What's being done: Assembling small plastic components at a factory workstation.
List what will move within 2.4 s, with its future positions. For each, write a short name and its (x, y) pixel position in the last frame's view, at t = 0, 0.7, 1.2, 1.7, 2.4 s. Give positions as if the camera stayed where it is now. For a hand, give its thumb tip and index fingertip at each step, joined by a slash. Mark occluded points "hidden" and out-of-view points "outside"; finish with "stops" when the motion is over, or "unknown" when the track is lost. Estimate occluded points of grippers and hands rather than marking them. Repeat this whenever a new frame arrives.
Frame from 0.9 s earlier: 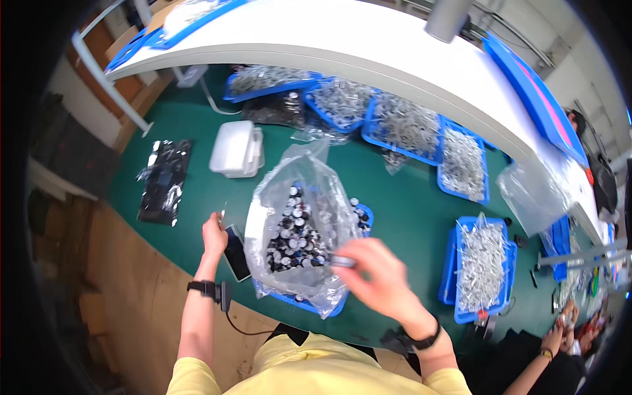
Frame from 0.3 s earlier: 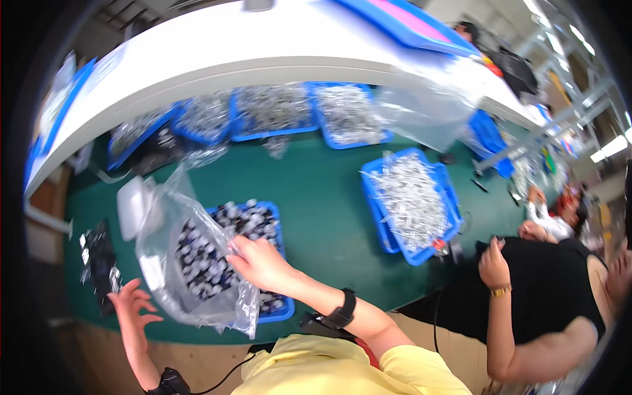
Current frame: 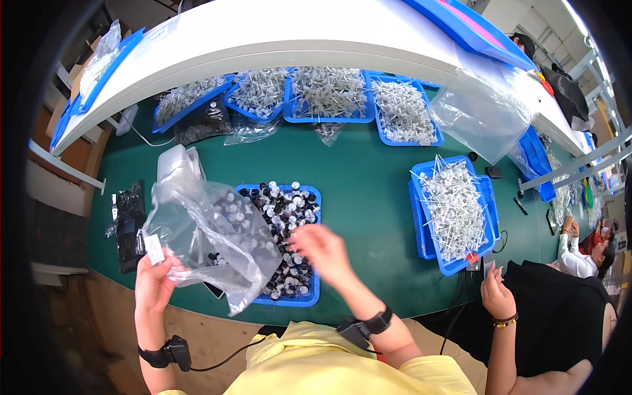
clear plastic bag of black and white parts: (209, 237) (162, 220) (237, 197) (276, 228) (278, 229)
blue tray of black and white round parts: (278, 244) (294, 249) (344, 256) (347, 257) (350, 254)
left hand: (169, 259)/(169, 252) (97, 206)/(100, 196) (183, 142)/(190, 154) (245, 240)/(223, 224) (253, 232)/(237, 238)
right hand: (301, 243)/(297, 235) (337, 272)/(345, 262) (394, 277)/(405, 261) (357, 311)/(362, 302) (355, 305)/(369, 286)

